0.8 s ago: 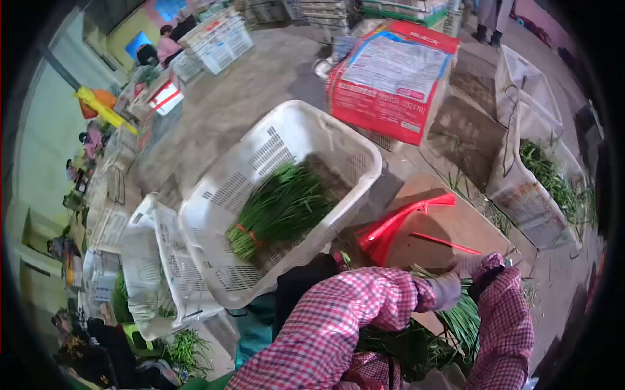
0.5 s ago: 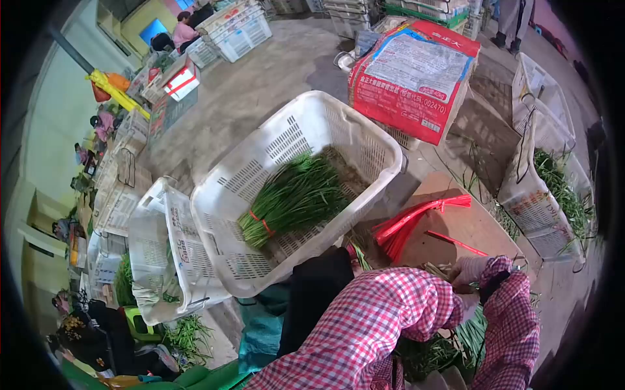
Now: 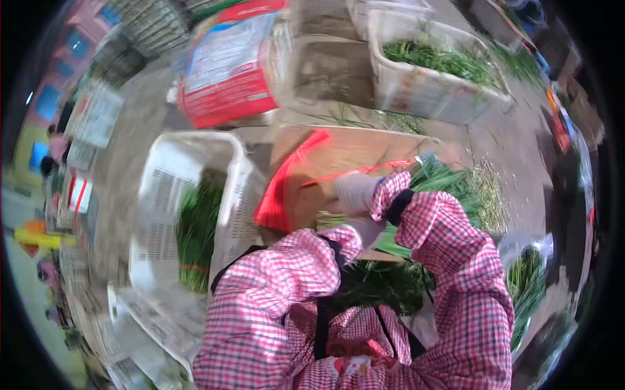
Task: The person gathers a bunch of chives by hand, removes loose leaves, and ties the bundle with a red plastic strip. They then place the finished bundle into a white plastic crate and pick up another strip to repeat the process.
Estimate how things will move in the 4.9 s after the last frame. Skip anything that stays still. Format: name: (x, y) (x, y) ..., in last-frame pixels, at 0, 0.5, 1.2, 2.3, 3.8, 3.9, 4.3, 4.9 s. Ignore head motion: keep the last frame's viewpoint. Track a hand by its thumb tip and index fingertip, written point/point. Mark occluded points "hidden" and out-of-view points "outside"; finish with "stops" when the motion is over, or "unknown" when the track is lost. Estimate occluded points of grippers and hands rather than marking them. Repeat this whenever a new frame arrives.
bundle of green chives tied with a red strip: (415, 210) (421, 226) (423, 226) (422, 226) (413, 220) (407, 222) (417, 217) (428, 218)
left hand: (369, 228)/(363, 223) (365, 227)/(358, 223) (361, 226)/(353, 223) (359, 227)/(353, 228) (409, 280)/(414, 272) (373, 258)/(375, 253) (353, 227)/(351, 220) (359, 240)/(357, 233)
right hand: (337, 202)/(340, 198) (352, 251)/(365, 243) (356, 240)/(367, 239) (350, 252)/(368, 246) (365, 222)/(367, 212) (390, 227)/(394, 213) (370, 241)/(370, 227) (366, 225)/(368, 220)

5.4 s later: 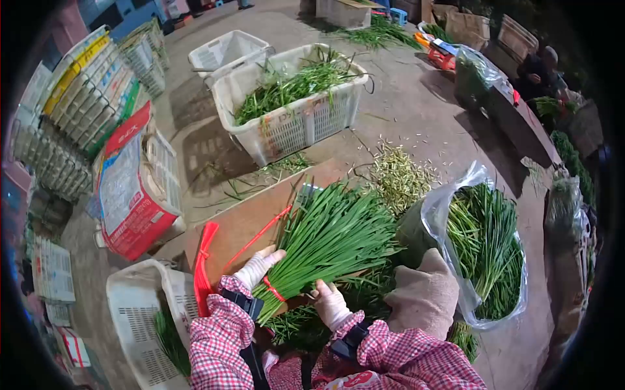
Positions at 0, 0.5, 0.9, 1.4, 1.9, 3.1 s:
bundle of green chives tied with a red strip: (327, 244) (328, 264) (240, 185) (319, 178) (89, 316) (193, 335)
left hand: (287, 254)/(282, 249) (312, 302)/(311, 278) (269, 288)/(259, 252) (292, 267)/(251, 222) (105, 350)/(97, 337) (204, 355)/(190, 350)
right hand: (317, 283)/(314, 278) (321, 305)/(318, 289) (285, 295)/(276, 240) (327, 236)/(321, 228) (135, 366)/(122, 322) (268, 342)/(270, 335)

